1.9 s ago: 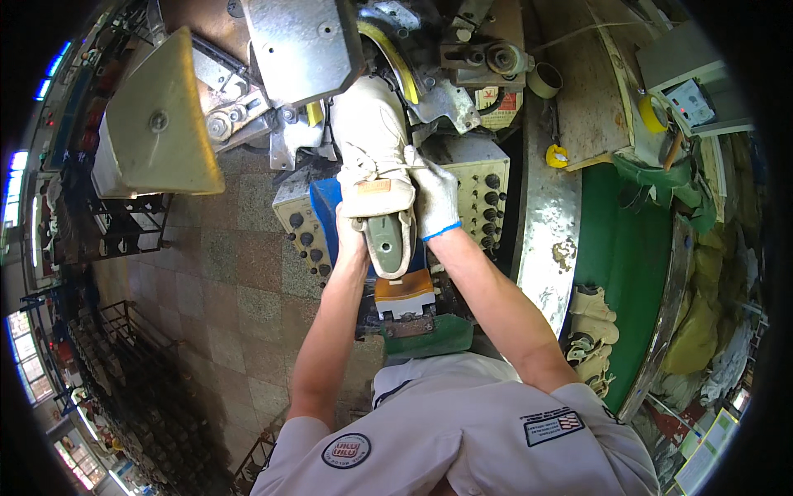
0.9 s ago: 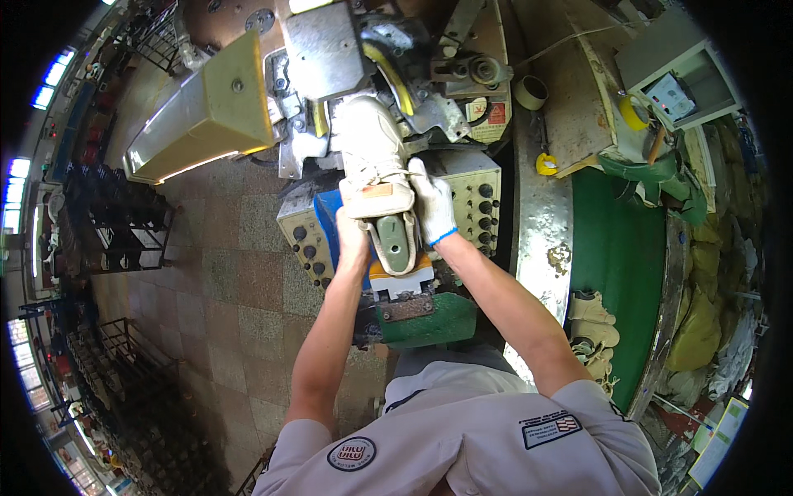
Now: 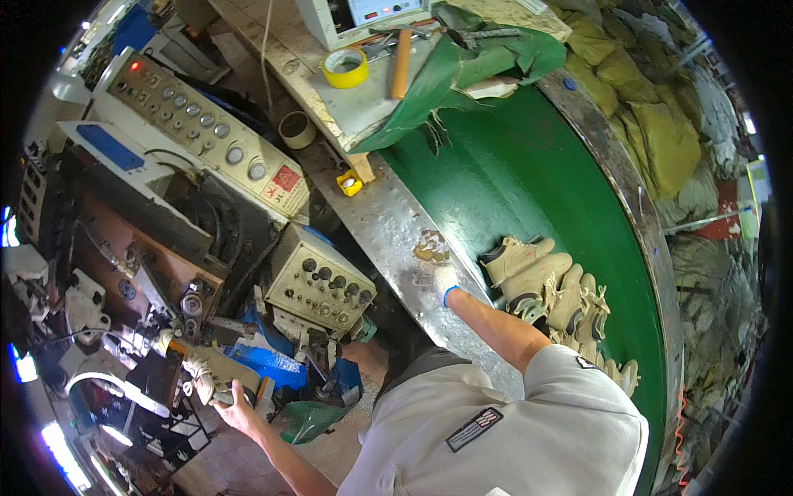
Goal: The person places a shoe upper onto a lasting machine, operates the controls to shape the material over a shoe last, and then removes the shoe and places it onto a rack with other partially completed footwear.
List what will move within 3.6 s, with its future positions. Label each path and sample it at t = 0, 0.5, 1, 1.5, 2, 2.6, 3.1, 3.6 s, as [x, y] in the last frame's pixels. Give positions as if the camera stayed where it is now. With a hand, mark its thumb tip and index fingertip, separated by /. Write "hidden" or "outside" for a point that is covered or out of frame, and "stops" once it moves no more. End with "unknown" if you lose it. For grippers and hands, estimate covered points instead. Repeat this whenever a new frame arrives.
beige lace-up shoe on a green last: [218, 376] [208, 371] [194, 390] [279, 466] [389, 370] [504, 225] [509, 236] [509, 236]
left hand: [233, 382]/[211, 382] [250, 365]/[227, 381] [237, 375]/[232, 370] [290, 404]/[304, 392] [352, 311]/[360, 303] [299, 384]/[288, 380] [300, 383]/[291, 380] [303, 380]/[295, 377]
right hand: [423, 262]/[420, 265] [418, 264]/[406, 269] [339, 299]/[331, 296] [310, 355]/[268, 342] [392, 295]/[376, 288] [479, 213]/[484, 212] [407, 123]/[415, 127] [433, 205]/[411, 203]

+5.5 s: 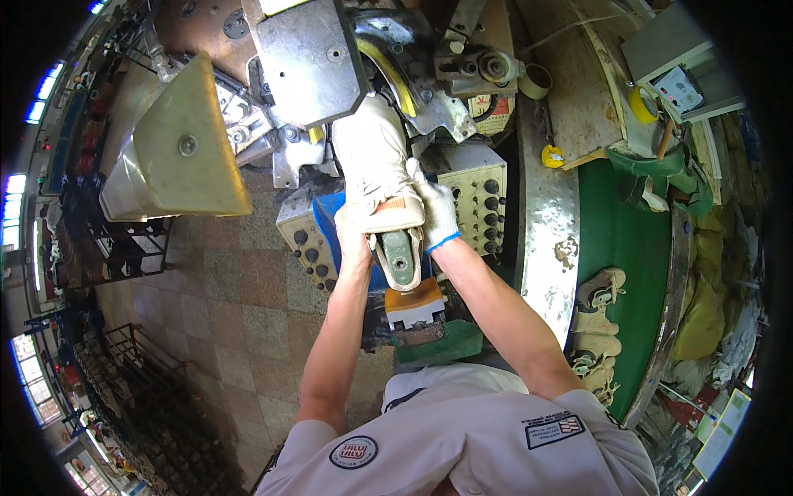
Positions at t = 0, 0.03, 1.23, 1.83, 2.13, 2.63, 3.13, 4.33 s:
beige lace-up shoe on a green last: [382, 188] [382, 187] [410, 215] [390, 220] [382, 223] [369, 226] hidden hidden
beige lace-up shoe on a green last: hidden hidden hidden [643, 197] [651, 208] [601, 252] [442, 247] [377, 193]
left hand: [363, 196]/[376, 185] [363, 196]/[376, 185] [379, 240]/[346, 225] [358, 223]/[348, 249] [362, 232]/[350, 259] [356, 277]/[345, 257] [374, 197]/[373, 186] [349, 196]/[380, 192]
right hand: [410, 161]/[399, 185] [408, 162]/[399, 186] [602, 232]/[592, 234] [639, 187]/[636, 208] [640, 207]/[637, 203] [583, 244]/[563, 231] [459, 207]/[447, 190] [406, 162]/[399, 166]

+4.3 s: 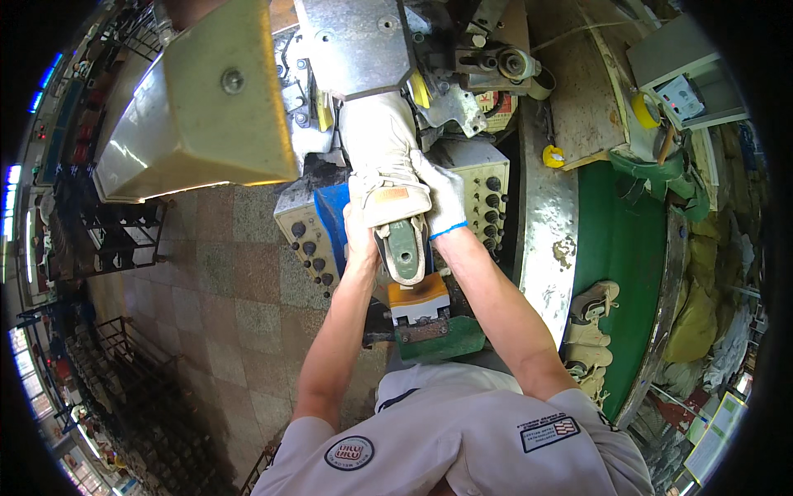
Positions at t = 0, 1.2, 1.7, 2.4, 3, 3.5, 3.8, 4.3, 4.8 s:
beige lace-up shoe on a green last: hidden [361, 286] [420, 249] [608, 277] [608, 277] [608, 277] [608, 277] hidden hidden
beige lace-up shoe on a green last: [389, 184] [388, 189] [388, 189] [356, 179] [597, 317] [590, 324] hidden hidden hidden
left hand: [353, 187]/[385, 184] [357, 297]/[340, 284] [475, 308]/[451, 253] [369, 210]/[342, 189] [552, 307]/[546, 277] [454, 267]/[446, 251] [463, 277]/[452, 263] [500, 289]/[496, 286] [342, 394]/[344, 395]
right hand: [414, 155]/[406, 158] [533, 258]/[522, 242] [483, 358]/[499, 281] [569, 281]/[569, 276] [623, 332]/[612, 310] [563, 326]/[557, 327] [542, 288]/[537, 295] [480, 258]/[478, 263] [299, 396]/[298, 393]

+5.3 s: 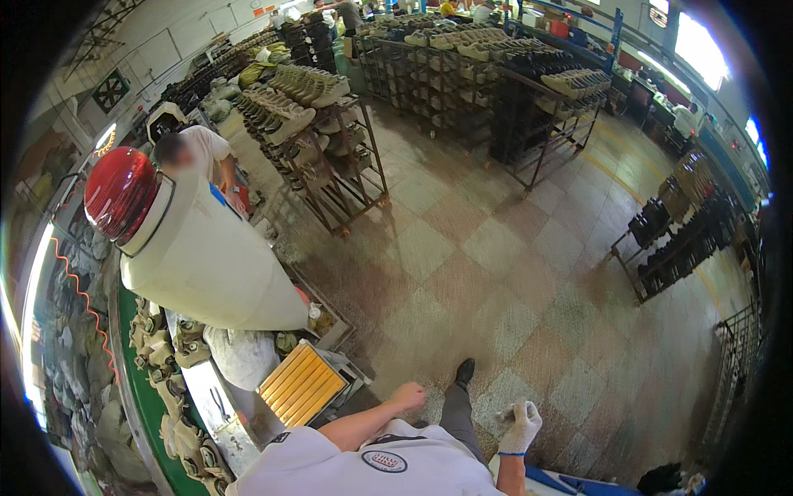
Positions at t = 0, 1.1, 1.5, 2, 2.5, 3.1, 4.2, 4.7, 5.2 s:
left hand: [418, 403]/[416, 401] [413, 267]/[412, 274] [447, 136]/[447, 133] [412, 89]/[408, 87] [370, 76]/[370, 76] [327, 72]/[323, 72] [316, 81]/[314, 80] stops
right hand: [520, 399]/[513, 410] [479, 175]/[479, 180] [454, 127]/[447, 133] [416, 85]/[413, 89] [376, 74]/[374, 80] [338, 75]/[334, 74] [333, 87]/[327, 87] [328, 80]/[319, 80] [317, 84]/[309, 83]

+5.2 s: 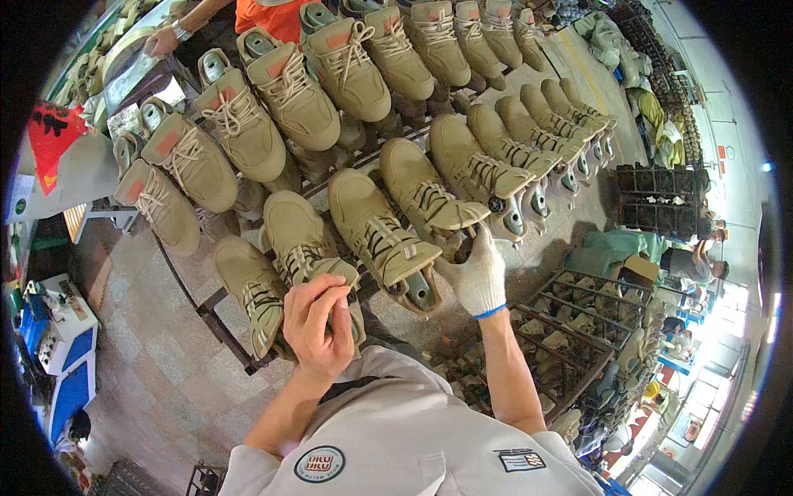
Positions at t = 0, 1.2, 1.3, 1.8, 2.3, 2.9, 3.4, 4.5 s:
khaki shoe with dark laces: [511, 151] [511, 151] [511, 151] [521, 166] [518, 182] [505, 156] stops
left hand: [339, 297]/[343, 289] [340, 302]/[343, 294] [338, 302]/[341, 295] [328, 303]/[330, 296] [323, 303]/[326, 298] [316, 302]/[318, 299] [325, 303]/[323, 301] [321, 302]/[325, 295]
right hand: [441, 257]/[468, 226] [531, 243]/[554, 224] [532, 223]/[556, 202] [514, 228]/[522, 211] [506, 245]/[516, 223] [528, 208]/[544, 181] [543, 184]/[566, 162] [541, 177]/[567, 156]

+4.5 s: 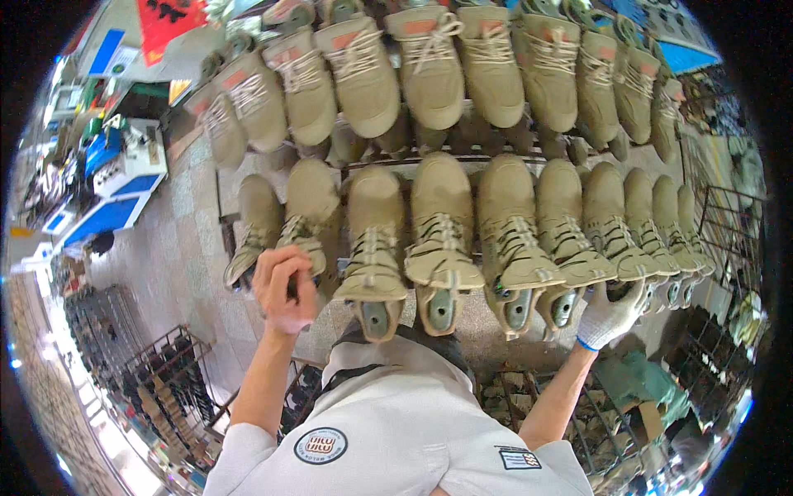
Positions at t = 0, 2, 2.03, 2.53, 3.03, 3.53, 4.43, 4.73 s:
khaki shoe with dark laces: hidden hidden hidden hidden [308, 320] [282, 398] [306, 256] [315, 239]
left hand: [299, 266]/[301, 264] [316, 309]/[320, 302] [312, 309]/[316, 303] [246, 283]/[247, 282] [276, 312]/[288, 299] [263, 403]/[285, 395] [246, 284]/[252, 275] [241, 285]/[245, 279]
right hand: [601, 273]/[640, 269] [333, 379]/[342, 378] [333, 371]/[345, 371] [349, 239]/[365, 229] [301, 350]/[327, 347] [286, 386]/[300, 389] [306, 286]/[333, 280] [310, 272]/[347, 266]

